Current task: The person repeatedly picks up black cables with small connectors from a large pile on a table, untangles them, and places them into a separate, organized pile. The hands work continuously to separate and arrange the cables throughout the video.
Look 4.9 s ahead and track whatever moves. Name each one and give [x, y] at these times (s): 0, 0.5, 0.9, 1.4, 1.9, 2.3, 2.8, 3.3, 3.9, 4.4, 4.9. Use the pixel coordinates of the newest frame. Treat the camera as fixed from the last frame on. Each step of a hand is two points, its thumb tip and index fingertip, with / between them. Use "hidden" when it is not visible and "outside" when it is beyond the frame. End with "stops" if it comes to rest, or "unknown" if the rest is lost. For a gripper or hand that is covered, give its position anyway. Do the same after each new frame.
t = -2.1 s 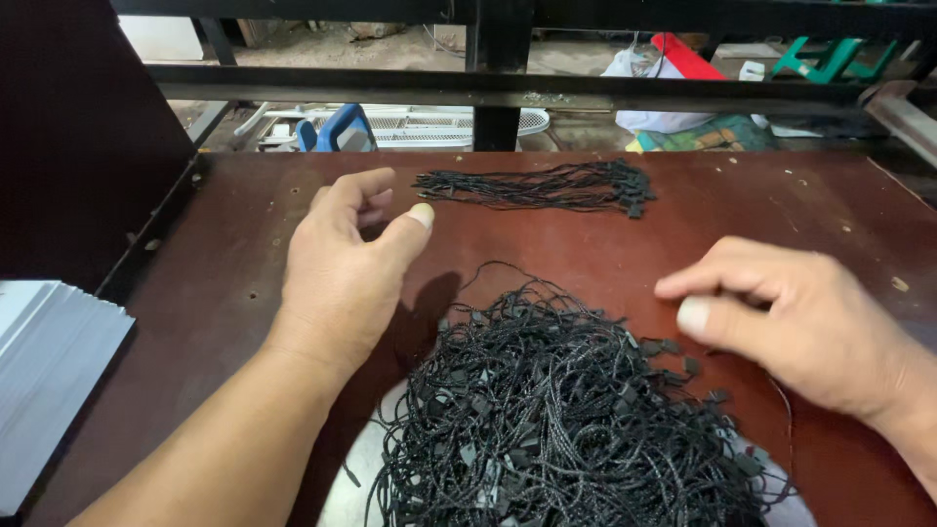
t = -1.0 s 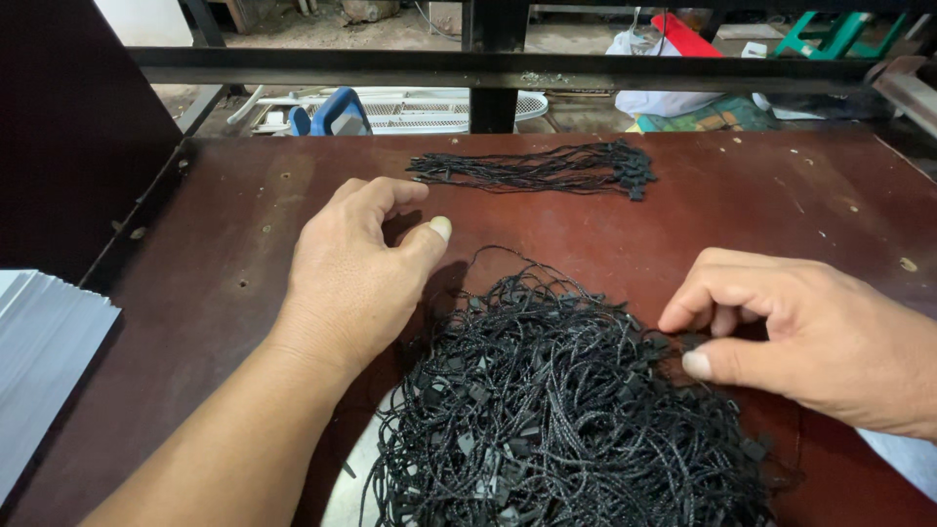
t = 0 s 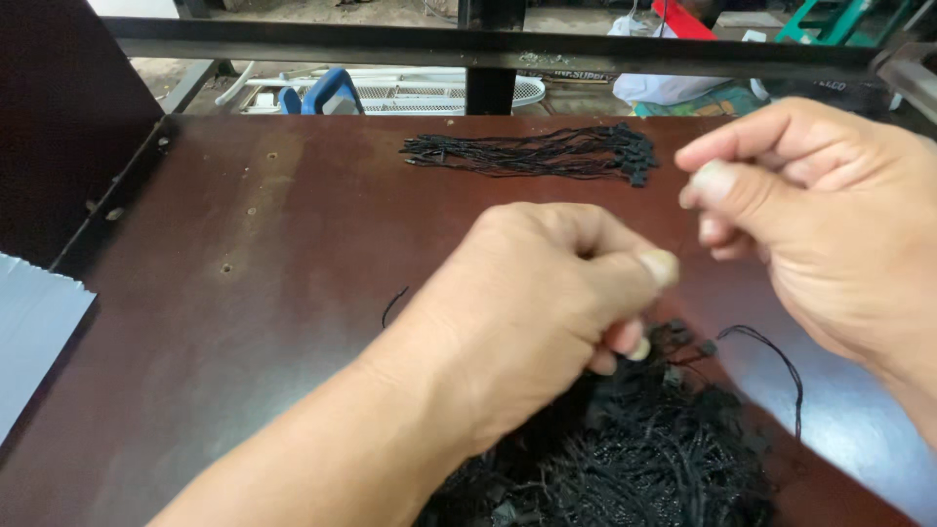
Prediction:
black cable with small connector: [679, 234] [684, 204] [561, 226] [564, 184] [545, 157] [543, 91] [532, 117] [532, 135] hidden hidden hidden
black cable with small connector: hidden hidden hidden hidden hidden hidden hidden hidden hidden [640, 333] [607, 222]
left hand: [672, 265]/[662, 294] [691, 212]/[667, 255] [510, 228]/[497, 257] [459, 187]/[467, 183] [392, 158]/[416, 161] [406, 83]/[414, 102] [406, 105]/[412, 113] [408, 120]/[422, 129] [392, 217]/[398, 186] [503, 252]/[506, 236] [596, 233]/[586, 263]
right hand: [695, 175]/[689, 154] [700, 172]/[703, 157] [688, 204]/[684, 206] [684, 191]/[677, 207] [681, 160]/[689, 141] [669, 93]/[678, 93] [640, 118]/[645, 111] [635, 121]/[640, 118] [686, 277]/[663, 258] [671, 320]/[658, 311] [681, 194]/[663, 207]

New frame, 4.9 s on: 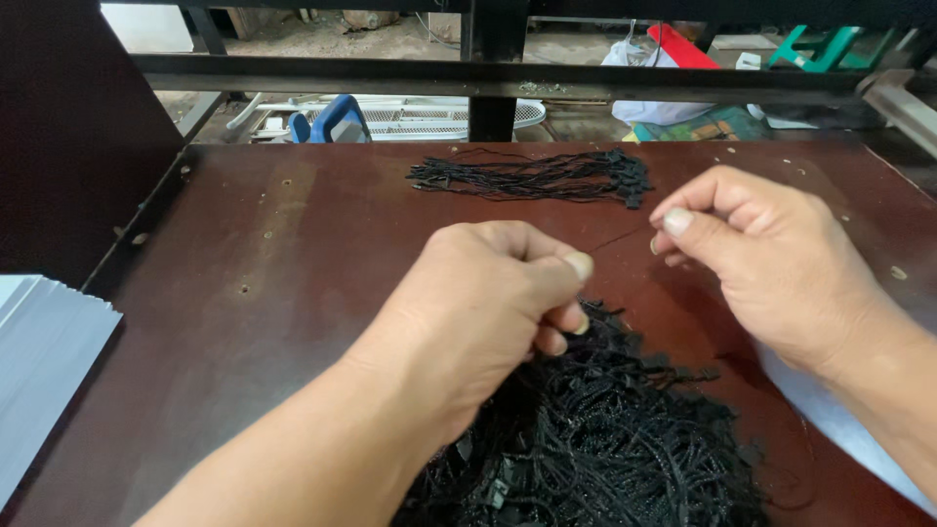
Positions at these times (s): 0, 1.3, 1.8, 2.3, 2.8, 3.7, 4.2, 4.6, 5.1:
black cable with small connector: [600, 246] [544, 152] [533, 164] hidden hidden hidden hidden hidden hidden
black cable with small connector: hidden hidden hidden hidden [625, 342] [603, 304] [587, 280] [586, 245] [565, 217]
left hand: [589, 257]/[581, 285] [436, 147]/[426, 159] [415, 157]/[412, 162] [461, 267]/[465, 273] [487, 286]/[487, 292] [545, 256]/[550, 241] [577, 281]/[581, 301] [556, 283]/[558, 293] [476, 232]/[465, 254]
right hand: [670, 219]/[655, 231] [655, 151]/[649, 154] [660, 153]/[649, 145] [639, 358]/[607, 330] [646, 341]/[649, 351] [623, 284]/[610, 284] [592, 255]/[593, 259] [653, 215]/[655, 220] [695, 195]/[698, 200]

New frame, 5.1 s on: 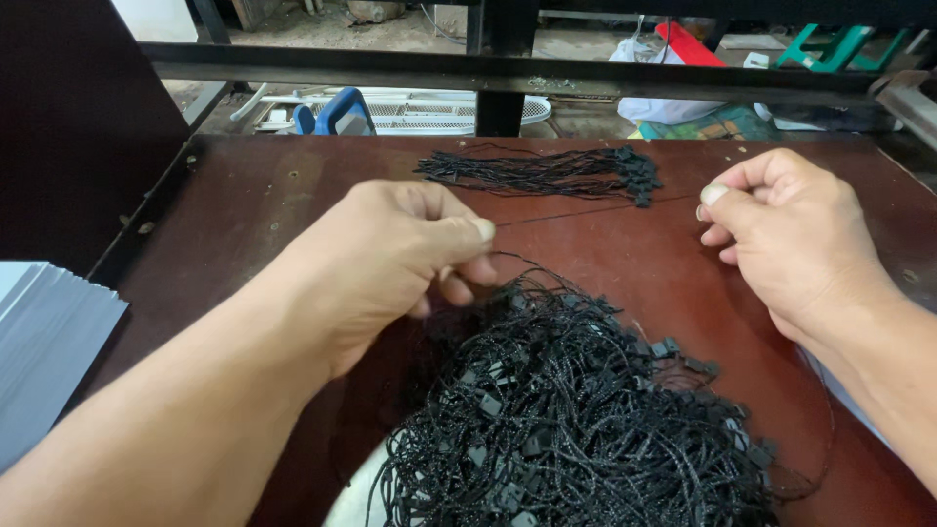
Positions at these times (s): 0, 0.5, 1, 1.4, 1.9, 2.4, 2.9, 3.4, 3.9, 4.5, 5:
black cable with small connector: [578, 214] [556, 157] [548, 160] hidden hidden hidden hidden hidden hidden hidden hidden
black cable with small connector: hidden hidden hidden hidden [636, 368] [656, 354] [653, 353] [657, 357] [657, 359] [644, 348] [671, 332]
left hand: [489, 227]/[477, 250] [429, 154]/[438, 168] [442, 154]/[439, 154] [385, 185]/[371, 163] [482, 280]/[487, 281] [480, 278]/[482, 277] [478, 270]/[486, 268] [475, 273]/[486, 271] [475, 274]/[486, 273] [478, 276]/[486, 273] [616, 303]/[618, 260]
right hand: [711, 194]/[714, 199] [673, 161]/[669, 162] [655, 157]/[653, 158] [718, 224]/[704, 218] [655, 372]/[659, 386] [686, 362]/[729, 374] [699, 337]/[665, 331] [687, 355]/[674, 332] [684, 357]/[674, 336] [687, 353]/[679, 332] [696, 297]/[674, 279]

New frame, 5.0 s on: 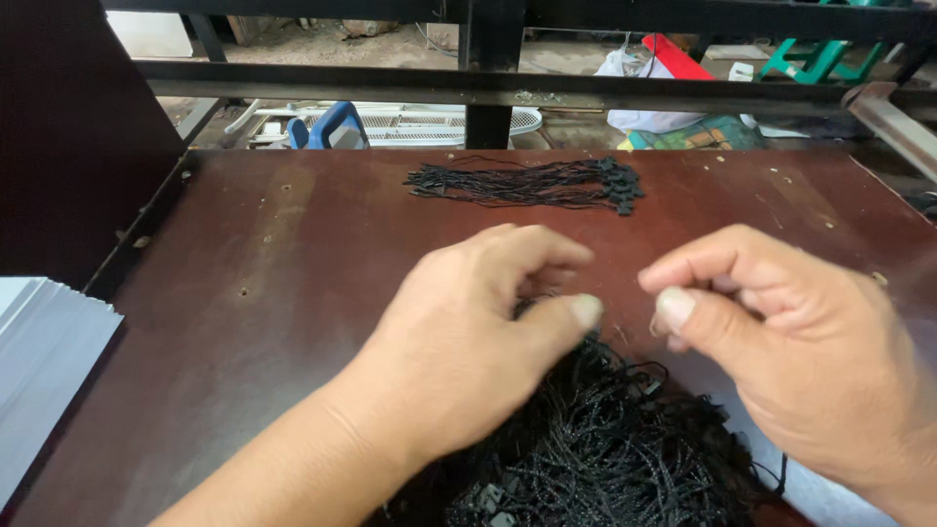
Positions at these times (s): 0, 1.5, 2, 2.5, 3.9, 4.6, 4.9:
black cable with small connector: [644, 337] [626, 244] [552, 253] [545, 198] hidden hidden hidden
left hand: [586, 310]/[590, 269] [598, 256]/[604, 268] [427, 242]/[422, 274] [420, 196]/[427, 212] [441, 235]/[454, 231] [503, 279]/[517, 276] [503, 284]/[517, 281]
right hand: [666, 302]/[647, 285] [680, 239]/[672, 235] [673, 250]/[672, 248] [669, 198]/[674, 193] [627, 333]/[600, 321] [652, 337]/[623, 332] [635, 365]/[625, 349]

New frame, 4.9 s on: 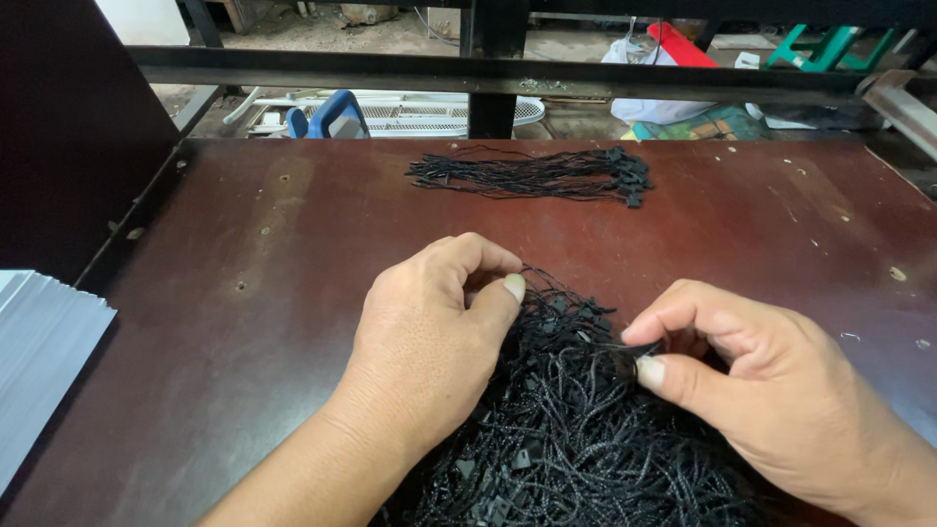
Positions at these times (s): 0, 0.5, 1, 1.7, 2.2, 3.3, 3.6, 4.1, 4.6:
black cable with small connector: [615, 348] [626, 336] [623, 344] [624, 358] [624, 351] [592, 248] [565, 203] [549, 156] [544, 159]
left hand: [508, 282]/[522, 280] [510, 285]/[519, 284] [574, 295]/[579, 280] [613, 373]/[599, 380] [610, 351]/[601, 322] [503, 247]/[509, 281] [451, 202]/[429, 226] [445, 161]/[439, 163] [452, 151]/[447, 159]
right hand: [644, 367]/[634, 350] [664, 336]/[640, 319] [646, 354]/[639, 354] [626, 353]/[625, 368] [636, 359]/[644, 375] [723, 249]/[710, 229] [684, 204]/[683, 215] [668, 155]/[659, 157] [641, 145]/[637, 147]

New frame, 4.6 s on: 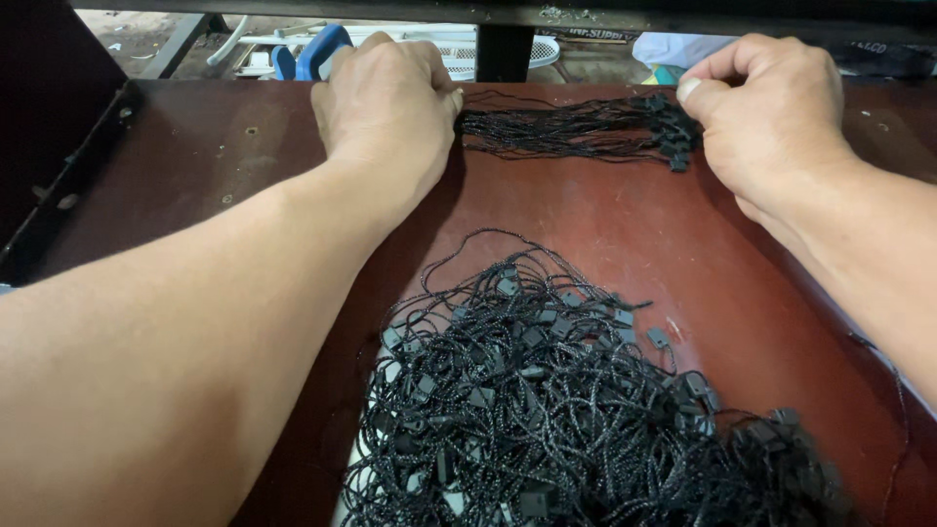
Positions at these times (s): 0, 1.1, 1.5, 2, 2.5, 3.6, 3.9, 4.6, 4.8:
left hand: [455, 94]/[448, 103] [416, 228]/[424, 210] [400, 226]/[425, 212] [390, 221]/[418, 209] [393, 234]/[410, 220] [406, 237]/[429, 226] [413, 236]/[435, 227] stops
right hand: [689, 87]/[684, 90] [752, 414]/[729, 416] [764, 393]/[757, 375] [797, 372]/[776, 378] [801, 389]/[799, 378] [842, 461]/[786, 412] [828, 454]/[807, 456] [834, 430]/[808, 424] [826, 430]/[804, 434]

